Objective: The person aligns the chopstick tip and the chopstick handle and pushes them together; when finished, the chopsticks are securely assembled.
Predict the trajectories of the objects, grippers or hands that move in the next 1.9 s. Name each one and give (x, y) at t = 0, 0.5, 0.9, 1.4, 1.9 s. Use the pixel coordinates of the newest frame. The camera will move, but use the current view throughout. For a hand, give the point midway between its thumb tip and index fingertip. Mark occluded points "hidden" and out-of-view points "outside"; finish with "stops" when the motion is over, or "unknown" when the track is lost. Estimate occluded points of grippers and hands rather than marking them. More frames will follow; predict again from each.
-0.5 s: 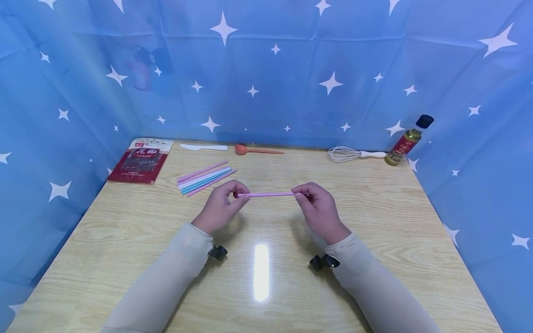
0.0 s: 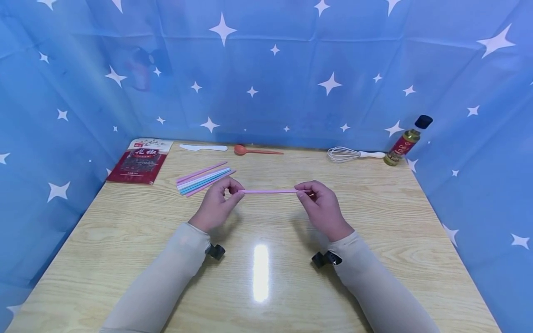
pink straw-like stick: (269, 191) (267, 192) (268, 193) (264, 192) (247, 185)
left hand: (250, 192) (249, 193) (249, 193) (246, 192) (235, 185)

